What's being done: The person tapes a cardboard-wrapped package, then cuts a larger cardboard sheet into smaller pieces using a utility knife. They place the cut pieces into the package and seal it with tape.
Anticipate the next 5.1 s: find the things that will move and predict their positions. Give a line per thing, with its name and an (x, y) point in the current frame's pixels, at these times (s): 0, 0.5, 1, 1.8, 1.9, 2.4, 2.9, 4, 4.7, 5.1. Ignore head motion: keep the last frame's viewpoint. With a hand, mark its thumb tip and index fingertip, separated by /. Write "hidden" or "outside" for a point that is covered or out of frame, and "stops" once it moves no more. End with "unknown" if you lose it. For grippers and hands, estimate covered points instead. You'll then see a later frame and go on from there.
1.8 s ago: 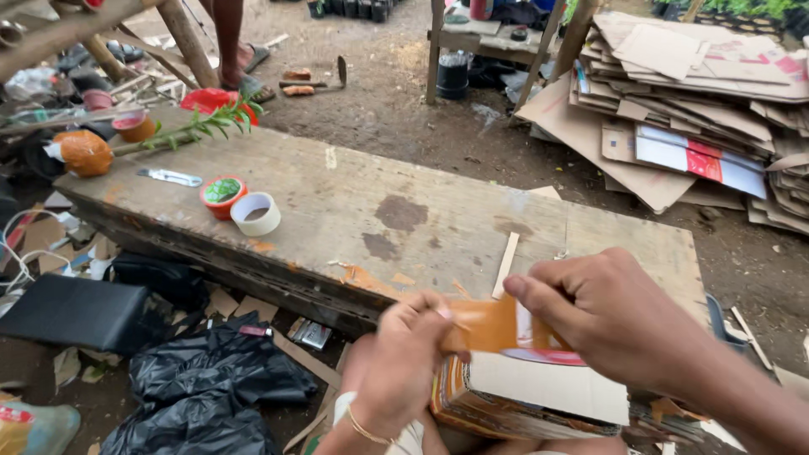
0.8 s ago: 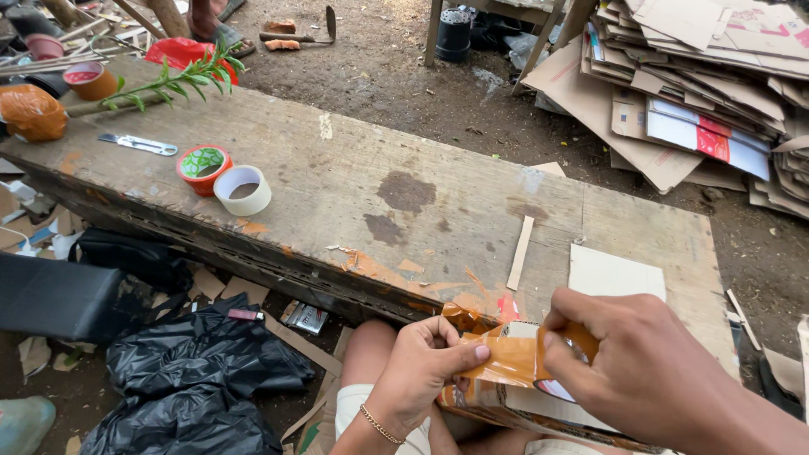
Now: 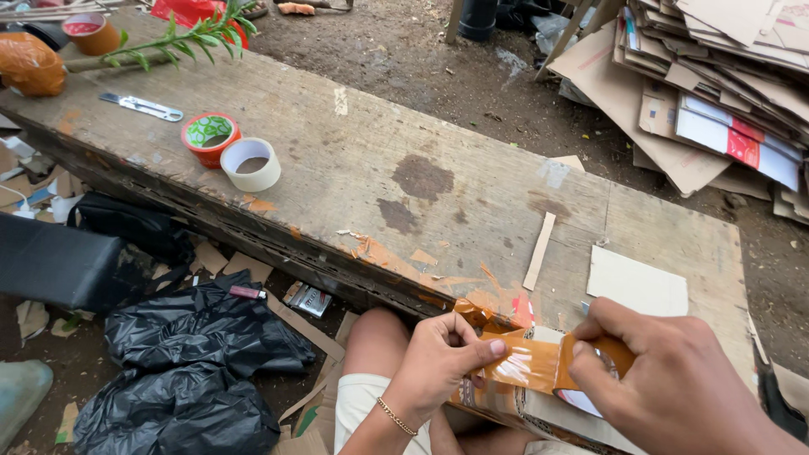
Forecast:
brown packing tape roll: (588, 372) (583, 365) (583, 366) (646, 424) (672, 433) (660, 448) outside (647, 454) (613, 441) (615, 422)
taped cardboard package: (531, 399) (534, 388) (537, 391) (558, 398) (569, 397) (607, 402) (612, 412) (593, 396) (579, 398) (585, 390)
left hand: (498, 343)/(474, 350) (502, 353)/(478, 368) (557, 434)/(509, 304) (575, 437)/(549, 316) (571, 436)/(546, 314) (593, 453)/(586, 320) (557, 425)/(549, 345) (660, 421)/(658, 368) (613, 413)/(621, 364) (616, 454)/(651, 423)
right hand: (578, 353)/(585, 343) (569, 352)/(581, 341) (570, 349)/(578, 337) (657, 392)/(663, 405) (664, 396)/(673, 412) (670, 415)/(691, 448) (735, 450)/outside (629, 437)/(675, 452) (605, 432)/(647, 443) (595, 410)/(631, 425)

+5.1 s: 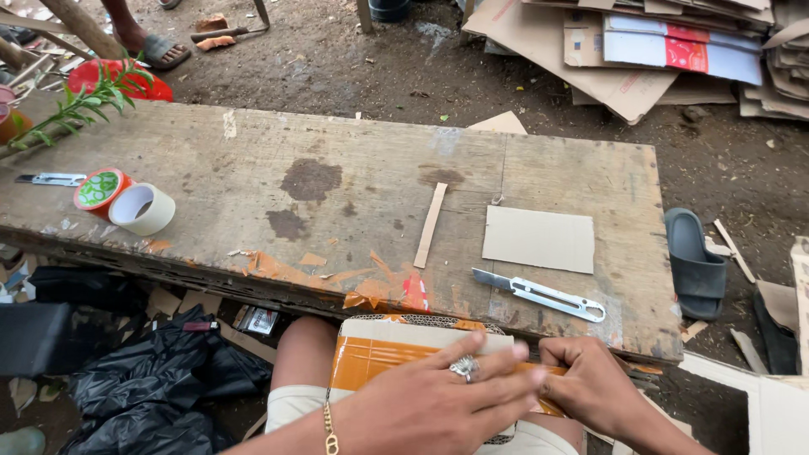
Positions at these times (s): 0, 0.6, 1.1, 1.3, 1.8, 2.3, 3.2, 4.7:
brown packing tape roll: (546, 385) (547, 407) (554, 388) (551, 392) (557, 400) (539, 389) (528, 372) (527, 236)
taped cardboard package: (417, 369) (414, 394) stops
white utility knife: (542, 294) (542, 294) (542, 294) (532, 290) (708, 423) outside (528, 422) (617, 323)
left hand: (489, 426)/(524, 386) (507, 437)/(479, 402) outside/(470, 389) outside/(470, 382) (518, 396)/(542, 367) (531, 390)/(571, 380) (534, 380)/(559, 373) (546, 227)/(550, 187)
right hand: (524, 376)/(564, 385) (544, 362)/(556, 388) (553, 312)/(545, 308) (547, 304)/(543, 277) (706, 450)/(710, 405) outside outside/(573, 436) (584, 323)/(661, 249)

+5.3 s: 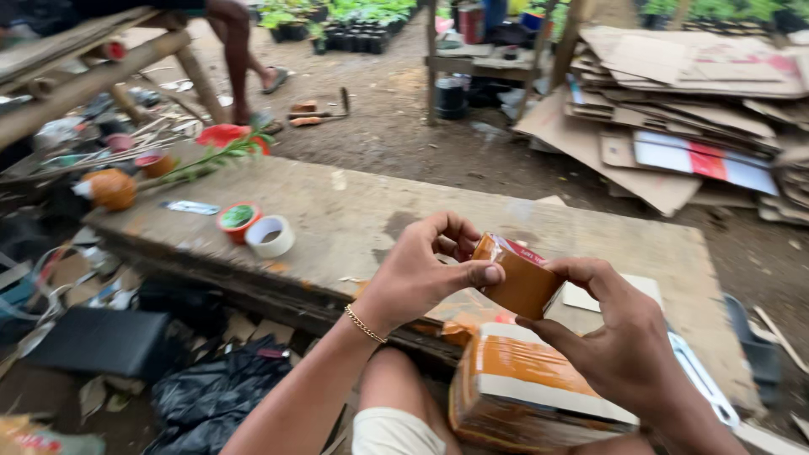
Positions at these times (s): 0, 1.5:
brown packing tape roll: (518, 276) (309, 420)
left hand: (495, 266)/(479, 240) (283, 388)/(284, 391)
right hand: (532, 325)/(555, 269) (326, 441)/(316, 423)

